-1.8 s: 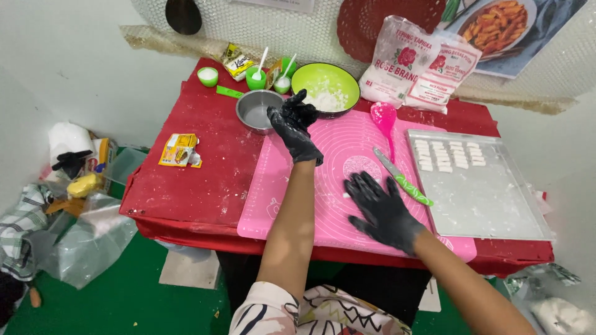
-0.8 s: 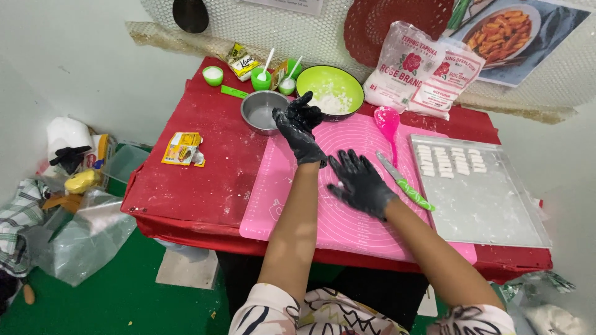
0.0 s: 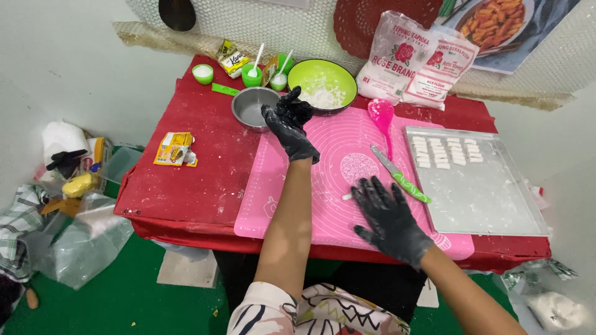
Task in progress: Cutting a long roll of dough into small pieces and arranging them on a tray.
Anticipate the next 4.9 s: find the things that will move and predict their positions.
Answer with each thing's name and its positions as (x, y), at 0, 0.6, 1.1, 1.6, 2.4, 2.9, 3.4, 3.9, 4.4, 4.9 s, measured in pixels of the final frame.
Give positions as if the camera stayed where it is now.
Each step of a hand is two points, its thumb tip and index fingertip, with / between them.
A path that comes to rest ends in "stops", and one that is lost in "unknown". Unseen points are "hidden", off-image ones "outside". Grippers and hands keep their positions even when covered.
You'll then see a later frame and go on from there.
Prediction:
white dough roll: (359, 193) (361, 193) (364, 194) (364, 194) (370, 189) (371, 189) (372, 191) (374, 189) (438, 172) (489, 169)
left hand: (264, 107)/(296, 88) (268, 105)/(300, 88) (267, 104)/(299, 87) (288, 96)/(311, 87) (352, 204)/(347, 198) (353, 203)/(348, 198) (353, 204)/(349, 197) (354, 201)/(351, 197) (410, 178)/(403, 174) (468, 169)/(464, 168)
right hand: (353, 226)/(353, 189) (320, 176)/(318, 148) (373, 228)/(363, 194) (389, 202)/(386, 171) (374, 190)/(368, 177) (371, 191)/(369, 181) (376, 194)/(373, 184) (380, 190)/(378, 180) (448, 176)/(447, 164) (494, 171)/(494, 162)

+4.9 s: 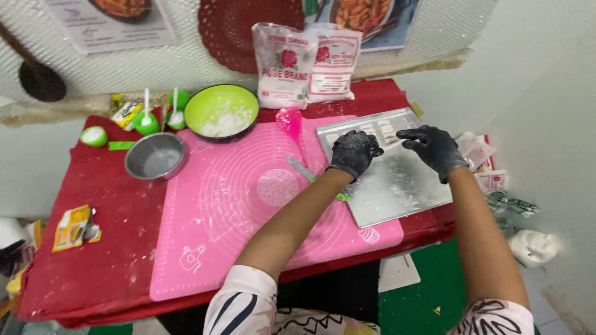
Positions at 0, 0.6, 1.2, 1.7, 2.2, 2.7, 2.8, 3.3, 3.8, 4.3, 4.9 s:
white dough roll: (390, 146) (385, 146) (386, 146) (379, 148) (382, 148) (381, 149) (381, 148) (369, 150) stops
left hand: (379, 149)/(376, 149) (373, 154)/(367, 149) (375, 147)/(363, 152) (363, 135)/(359, 133) (369, 156)/(359, 150) (366, 136)/(357, 139) (362, 131)/(353, 133) (285, 119)/(282, 123) (260, 129)/(257, 132) stops
right hand: (401, 143)/(400, 135) (396, 140)/(392, 134) (391, 142)/(392, 134) (395, 144)/(392, 138) (397, 146)/(395, 138) (401, 144)/(399, 138) (402, 143)/(399, 137) (383, 150)/(376, 142) (382, 160)/(369, 150) (390, 165)/(364, 141) (394, 167)/(373, 147)

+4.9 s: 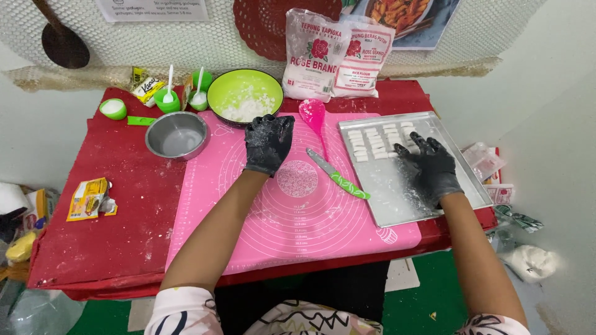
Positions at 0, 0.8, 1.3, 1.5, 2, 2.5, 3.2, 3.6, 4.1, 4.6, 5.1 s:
white dough roll: (394, 154) (392, 155) (401, 154) (397, 155) (412, 156) stops
knife with green handle: (336, 176) (336, 176) (336, 176) (336, 176) (335, 176) (333, 175) (346, 188) (415, 174) (409, 176) stops
left hand: (291, 122)/(286, 123) (290, 124)/(285, 125) (290, 125)/(283, 128) (289, 124)/(282, 128) (278, 123)/(275, 121) (299, 128)/(294, 130) stops
right hand: (419, 174)/(399, 152) (404, 173)/(398, 144) (400, 169)/(405, 135) (392, 176)/(397, 145) (327, 205)/(328, 189) (336, 193)/(334, 175) (348, 199)/(349, 177) (411, 185)/(419, 172) (407, 187)/(415, 174) stops

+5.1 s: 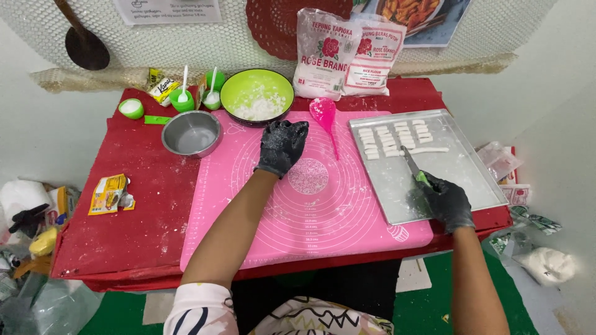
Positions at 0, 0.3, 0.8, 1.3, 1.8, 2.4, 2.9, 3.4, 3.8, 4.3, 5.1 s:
white dough roll: (421, 151) (421, 151) (421, 151) (421, 151) (421, 151) (443, 151) stops
knife with green handle: (420, 175) (423, 178) (445, 176) (433, 175) (432, 175) (438, 175) (428, 181) (422, 178) (417, 198) (322, 193) (324, 201)
right hand: (419, 185)/(425, 177) (425, 187)/(430, 178) (445, 186)/(450, 175) (430, 185)/(439, 178) (429, 186)/(438, 177) (434, 185)/(444, 177) (429, 192)/(435, 181) (421, 187)/(427, 177) (416, 213)/(420, 199) (323, 212)/(326, 194) (408, 159)/(410, 120)

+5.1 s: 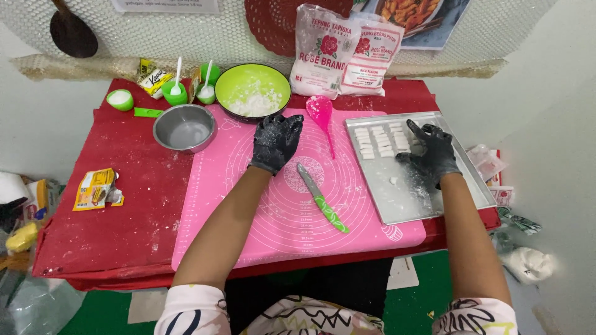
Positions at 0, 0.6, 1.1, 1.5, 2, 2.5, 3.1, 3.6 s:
left hand: (303, 121)/(300, 121) (304, 124)/(299, 125) (305, 125)/(300, 126) (306, 125)/(301, 124) (303, 124)/(299, 122) (299, 124)/(301, 119) (237, 102)/(236, 93) (247, 98)/(246, 85)
right hand: (403, 159)/(406, 121) (410, 155)/(415, 116) (406, 148)/(412, 128) (389, 182)/(386, 175) (443, 143)/(440, 138) (428, 161)/(432, 146) (432, 154)/(434, 149) (431, 153)/(434, 149)

